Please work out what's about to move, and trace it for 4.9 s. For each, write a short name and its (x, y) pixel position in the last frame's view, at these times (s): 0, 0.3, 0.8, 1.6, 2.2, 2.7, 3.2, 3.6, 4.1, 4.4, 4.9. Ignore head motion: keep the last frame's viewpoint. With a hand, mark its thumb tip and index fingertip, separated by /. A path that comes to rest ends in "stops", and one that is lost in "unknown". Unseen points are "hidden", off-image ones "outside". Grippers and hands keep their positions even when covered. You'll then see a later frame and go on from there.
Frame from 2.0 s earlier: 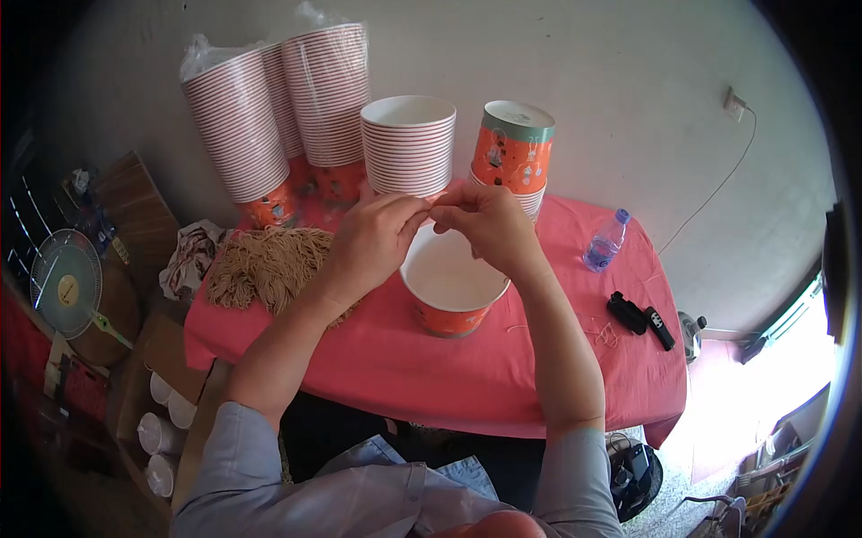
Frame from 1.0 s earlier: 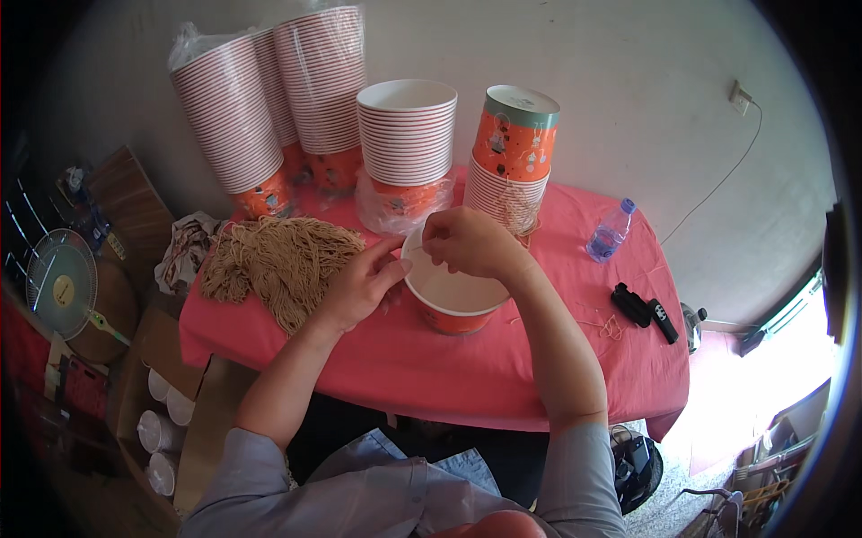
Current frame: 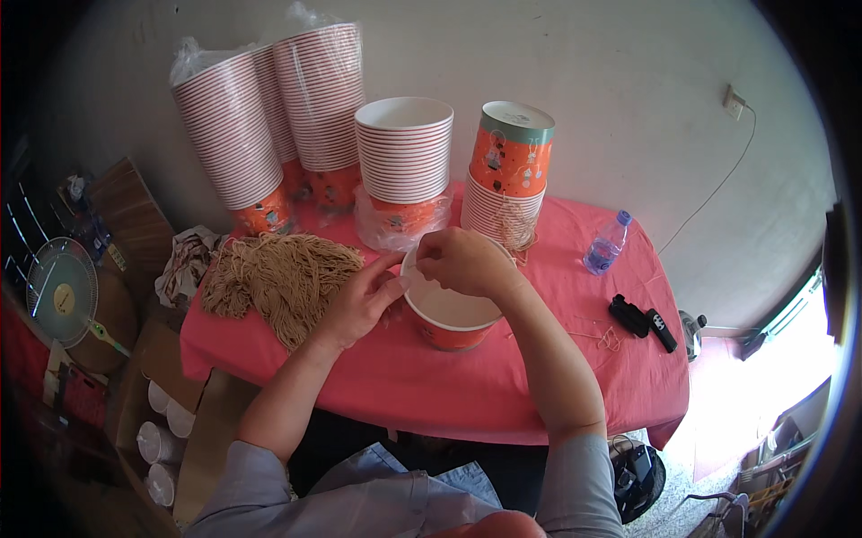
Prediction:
piece of tan twine: (412, 264) (414, 266) (410, 264) (413, 251) (411, 251) (366, 222) (411, 239) (434, 262) (446, 253) (459, 244) (465, 246)
left hand: (408, 279)/(410, 258) (408, 279)/(411, 258) (399, 268)/(407, 255) (403, 261)/(409, 245) (401, 254)/(405, 256) (329, 201)/(335, 202) (402, 199)/(411, 183) (421, 232)/(429, 230) (424, 205)/(425, 216) (443, 242)/(437, 248) (448, 245)/(446, 251)
right hand: (427, 263)/(430, 260) (427, 264)/(430, 262) (426, 261)/(430, 260) (427, 248)/(434, 248) (428, 253)/(435, 253) (425, 248)/(431, 224) (418, 214)/(417, 232) (446, 186)/(433, 207) (456, 191)/(451, 192) (456, 203)/(450, 192) (463, 219)/(452, 200)

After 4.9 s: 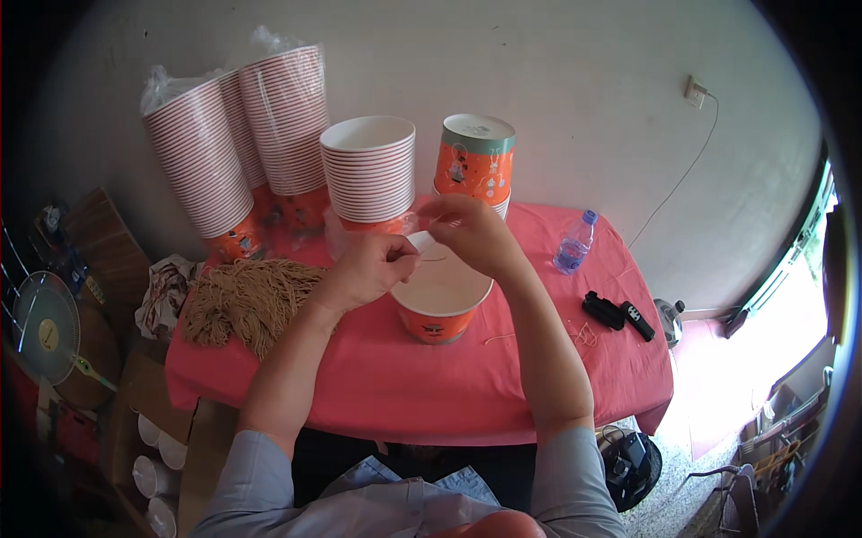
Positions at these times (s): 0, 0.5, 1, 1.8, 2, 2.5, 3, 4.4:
piece of tan twine: (434, 260) (430, 251) (420, 268) (426, 276) (430, 271) (423, 269) (422, 269) (426, 263)
right hand: (430, 234)/(418, 216) (442, 259)/(442, 240) (448, 260)/(451, 255) (438, 277)/(439, 274) (441, 270)/(442, 265) (434, 273)/(431, 267) (433, 271)/(429, 261) (436, 252)/(435, 253)

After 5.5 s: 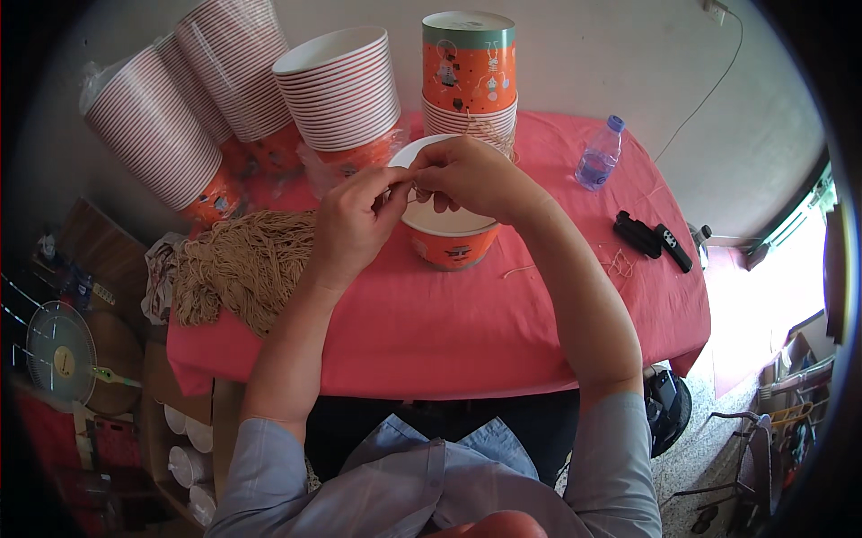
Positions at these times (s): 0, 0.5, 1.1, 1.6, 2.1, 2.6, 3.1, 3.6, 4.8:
piece of tan twine: (411, 183) (411, 192) (408, 199) (414, 187) (419, 192) (416, 196) (413, 196) (414, 197) (419, 200)
right hand: (418, 177)/(414, 188) (427, 180)/(425, 177) (419, 187)/(420, 179) (433, 170)/(426, 154) (435, 179)/(429, 179) (447, 189)/(430, 183) (428, 195)/(427, 198) (432, 191)/(428, 197) (435, 194)/(432, 196)

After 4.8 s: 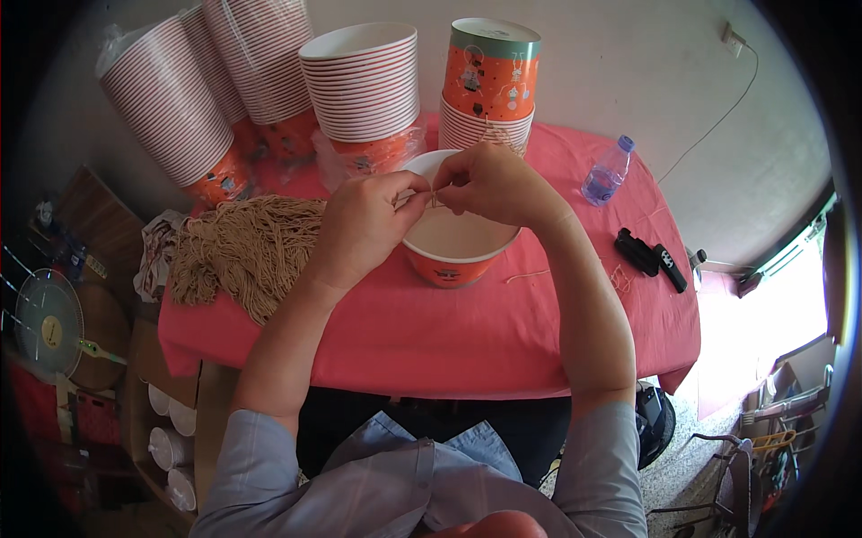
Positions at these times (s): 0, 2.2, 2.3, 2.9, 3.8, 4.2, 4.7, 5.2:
piece of tan twine: (432, 199) (429, 194) (428, 194) (427, 188) (414, 183) (419, 199) (421, 174) (426, 178)
left hand: (422, 197)/(419, 187) (417, 198)/(417, 189) (418, 197)/(420, 188) (412, 188)/(411, 180) (408, 188)/(404, 183) (411, 189)/(406, 185) (395, 175)/(396, 172) (411, 182)/(414, 170)
right hand: (448, 194)/(445, 197) (447, 195)/(446, 195) (446, 195)/(445, 195) (450, 186)/(451, 193) (430, 182)/(423, 175) (432, 195)/(432, 190) (450, 176)/(449, 181) (437, 179)/(440, 185)

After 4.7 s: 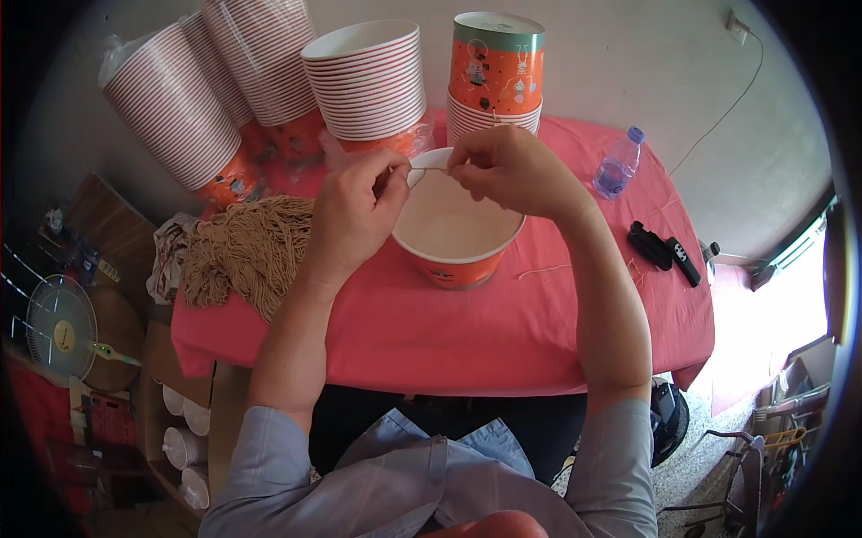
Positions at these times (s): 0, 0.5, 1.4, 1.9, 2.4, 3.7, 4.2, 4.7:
orange paper bucket with white interior: (458, 219) (458, 219) (460, 190) (446, 200) (467, 201) (455, 167) stops
piece of tan twine: (428, 169) (433, 174) (454, 129) (406, 162) (430, 147) (468, 171) (474, 177) (465, 182)
left hand: (402, 171)/(403, 169) (418, 178)/(421, 166) (383, 156)/(385, 157) (400, 160)/(403, 153) (417, 174)/(424, 171) (432, 186)/(431, 180) (428, 182)/(428, 176) (420, 188)/(420, 176)
right hand: (458, 172)/(457, 176) (444, 175)/(448, 181) (519, 118)/(515, 116) (419, 170)/(419, 153) (452, 132)/(442, 130) (513, 149)/(502, 137) (525, 181)/(523, 171) (521, 178)/(510, 171)

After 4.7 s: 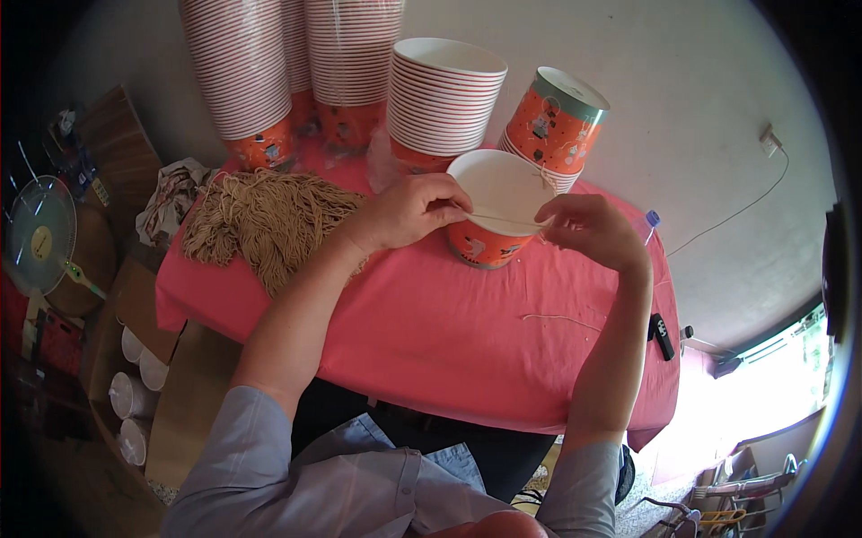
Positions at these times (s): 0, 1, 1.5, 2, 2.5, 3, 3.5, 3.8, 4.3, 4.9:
orange paper bucket with white interior: (498, 207) (514, 256) (503, 222) (505, 214) (522, 224) (504, 237) (503, 228) (482, 205) (507, 222) (550, 227)
piece of tan twine: (506, 221) (519, 242) (524, 230) (522, 211) (536, 225) (517, 218) (540, 225) (521, 223) (482, 232) hidden
left hand: (466, 213)/(468, 202) (498, 304)/(490, 284) (497, 274)/(491, 270) (495, 262)/(494, 254) (503, 275)/(501, 260) (504, 261)/(496, 244) (508, 263)/(498, 259) (514, 274)/(513, 248) (461, 231)/(466, 206) (467, 220)/(473, 196)
right hand: (555, 231)/(547, 222) (545, 169)/(535, 163) (578, 164)/(561, 132) (601, 162)/(568, 136) (630, 158)/(605, 131) (593, 184)/(547, 165) (633, 169)/(601, 152) (547, 202)/(535, 185) (539, 212)/(546, 188) (502, 235)/(493, 227)

